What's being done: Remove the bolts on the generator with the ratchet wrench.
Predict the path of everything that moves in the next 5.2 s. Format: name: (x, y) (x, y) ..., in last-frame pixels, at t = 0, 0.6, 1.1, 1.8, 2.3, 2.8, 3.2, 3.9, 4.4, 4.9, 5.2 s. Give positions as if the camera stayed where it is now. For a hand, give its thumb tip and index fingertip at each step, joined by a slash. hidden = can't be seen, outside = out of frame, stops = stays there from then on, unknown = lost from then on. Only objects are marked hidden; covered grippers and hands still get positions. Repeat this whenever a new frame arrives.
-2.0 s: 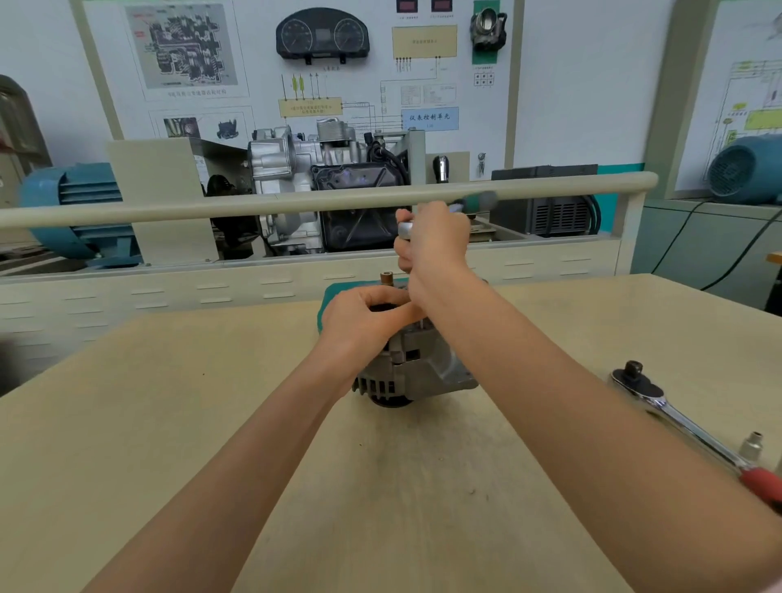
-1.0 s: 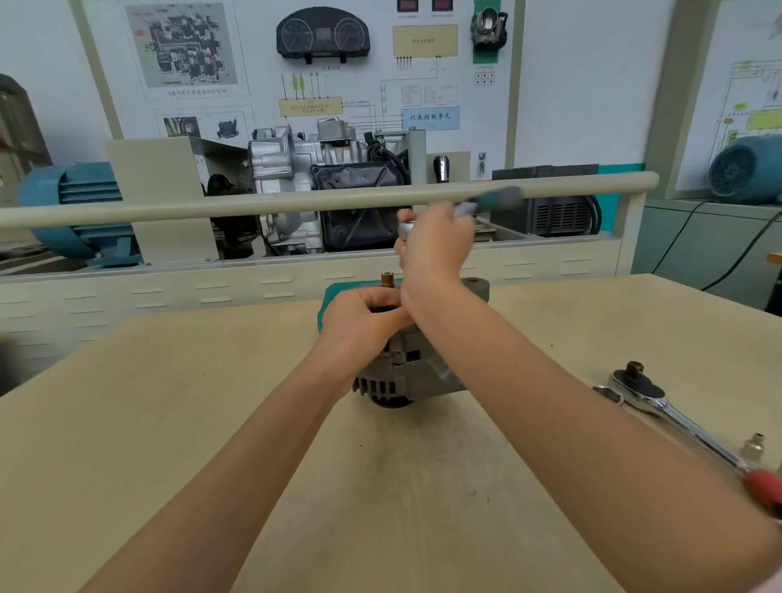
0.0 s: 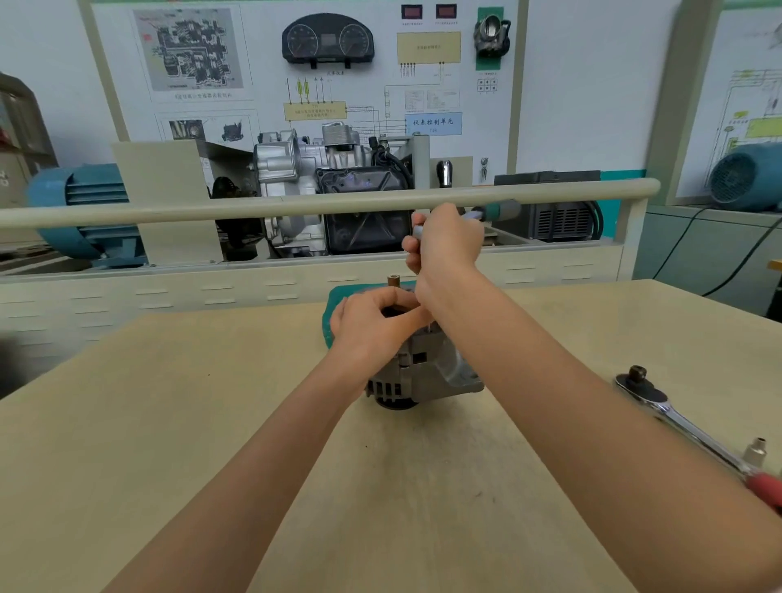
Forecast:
green-handled ratchet wrench with extension: (446, 223) (425, 246) (424, 244) (447, 216) (418, 243) (428, 247) (424, 245) (425, 244) (445, 220) (423, 243) (450, 219)
left hand: (432, 304)/(436, 303) (448, 302)/(437, 298) (446, 299)/(437, 307) (433, 299)/(428, 304) (429, 306)/(437, 311) (437, 305)/(443, 304) (441, 305)/(438, 301) (441, 298)/(447, 299) (438, 302)/(436, 295) (438, 298)/(440, 293) (432, 301)/(434, 291)
right hand: (436, 227)/(421, 215) (404, 224)/(394, 206) (421, 234)/(410, 214) (426, 226)/(410, 209) (400, 233)/(401, 213) (405, 226)/(410, 209) (425, 232)/(415, 211) (408, 230)/(398, 216) (430, 228)/(432, 208) (410, 231)/(403, 215) (436, 225)/(425, 210)

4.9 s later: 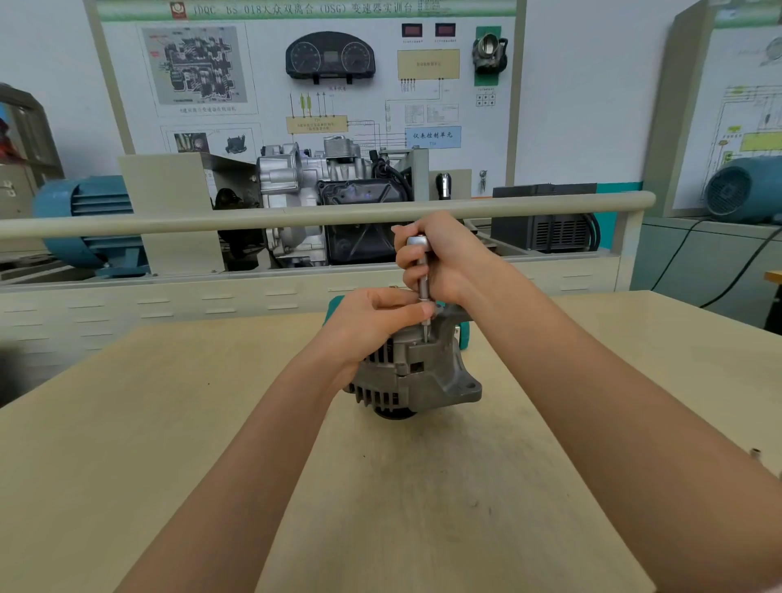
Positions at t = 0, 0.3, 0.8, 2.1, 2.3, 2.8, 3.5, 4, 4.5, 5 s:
green-handled ratchet wrench with extension: (420, 254) (447, 231) (423, 253) (419, 254) (418, 253) (420, 252) (421, 253) (420, 252) (416, 246) (433, 234)
right hand: (408, 243)/(401, 228) (434, 237)/(423, 223) (399, 241)/(384, 229) (405, 242)/(397, 227) (399, 239)/(394, 225) (413, 242)/(409, 227) (406, 237)/(405, 223) (408, 240)/(406, 225) (423, 239)/(408, 228) (434, 239)/(414, 226)

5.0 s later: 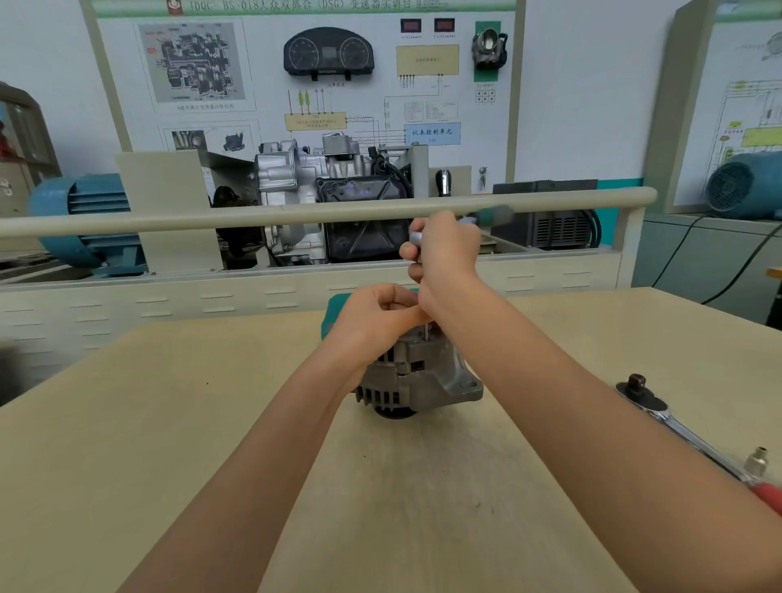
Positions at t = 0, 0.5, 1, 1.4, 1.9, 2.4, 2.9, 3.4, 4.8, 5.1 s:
green-handled ratchet wrench with extension: (434, 230) (421, 239) (420, 250) (444, 228) (458, 229) (424, 252) (427, 252) (427, 234) (424, 251) (448, 230)
right hand: (435, 235)/(414, 223) (429, 237)/(412, 225) (393, 234)/(371, 225) (433, 231)/(418, 217) (450, 230)/(433, 223) (404, 235)/(403, 222) (402, 233)/(394, 222) (421, 233)/(411, 217) (392, 235)/(381, 228) (445, 230)/(436, 217)

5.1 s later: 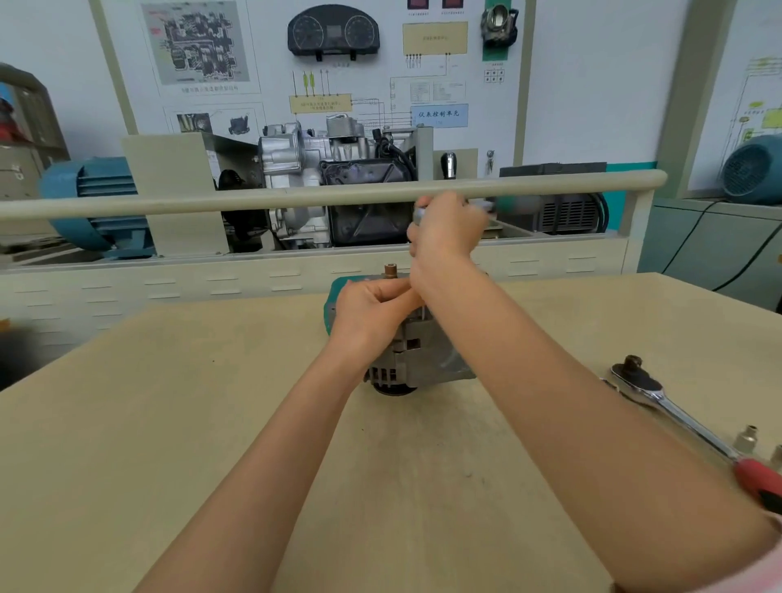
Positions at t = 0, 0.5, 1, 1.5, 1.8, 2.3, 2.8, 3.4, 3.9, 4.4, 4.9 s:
green-handled ratchet wrench with extension: (446, 210) (469, 206) (444, 210) (429, 219) (417, 229) (421, 228) (428, 228) (415, 229) (414, 226) (419, 224) (430, 214)
right hand: (443, 211)/(435, 198) (444, 206)/(430, 198) (436, 210)/(426, 203) (436, 212)/(435, 191) (393, 210)/(391, 202) (398, 208)/(403, 201) (411, 207)/(417, 201) (409, 209)/(398, 203) (412, 210)/(404, 201) (418, 210)/(407, 201) (439, 208)/(428, 200)

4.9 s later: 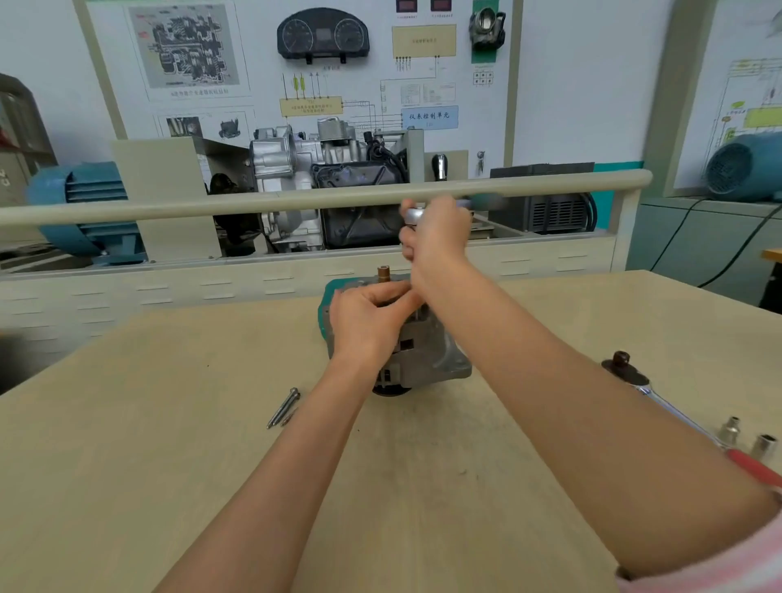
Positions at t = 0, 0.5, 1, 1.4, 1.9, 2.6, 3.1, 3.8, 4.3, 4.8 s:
green-handled ratchet wrench with extension: (422, 216) (410, 231) (413, 229) (417, 231) (430, 210) (446, 207) (414, 232) (451, 214) (417, 230) (417, 225)
left hand: (420, 289)/(423, 283) (419, 274)/(432, 259) (429, 277)/(417, 268) (423, 285)/(433, 269) (417, 287)/(421, 274) (413, 287)/(413, 279) (424, 289)/(429, 286) stops
right hand: (430, 210)/(419, 203) (417, 215)/(392, 216) (427, 209)/(404, 209) (396, 216)/(383, 211) (422, 203)/(417, 192) (429, 208)/(440, 191) (393, 212)/(382, 199) (425, 209)/(431, 198) (395, 214)/(387, 198) (377, 206)/(365, 203)

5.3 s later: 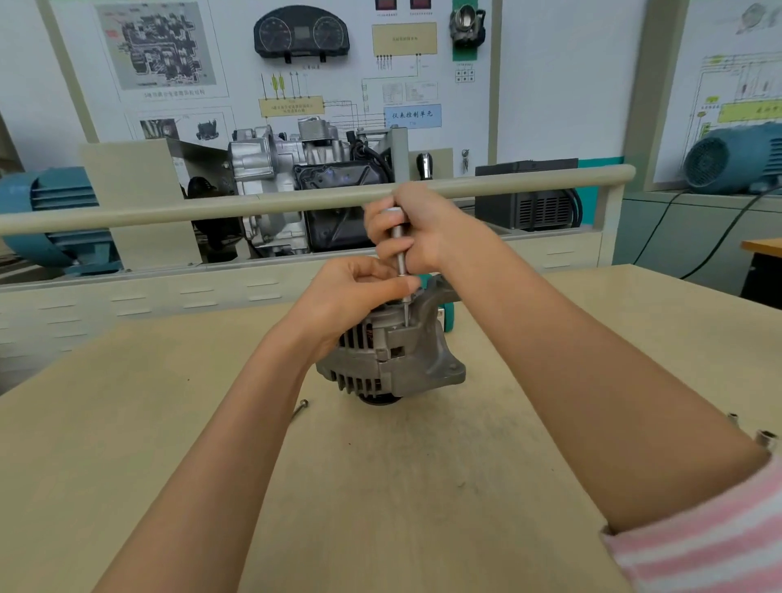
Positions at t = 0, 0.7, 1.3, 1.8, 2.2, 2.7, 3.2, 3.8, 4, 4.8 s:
green-handled ratchet wrench with extension: (398, 232) (392, 231) (396, 231) (430, 209) (404, 228) (397, 228) (405, 216) (417, 210) (403, 232) (402, 228)
left hand: (416, 283)/(409, 287) (419, 291)/(412, 288) (426, 288)/(414, 293) (411, 293)/(415, 297) (418, 288)/(424, 300) (420, 288)/(419, 298) (414, 291)/(413, 294) (414, 290)/(416, 285) (424, 286)/(423, 292) (418, 290)/(421, 289)
right hand: (377, 216)/(368, 204) (387, 214)/(373, 205) (385, 217)/(379, 203) (419, 211)/(417, 191) (366, 210)/(361, 198) (366, 216)/(355, 206) (406, 215)/(389, 202) (409, 205)/(405, 194) (391, 216)/(383, 199) (365, 214)/(347, 204)

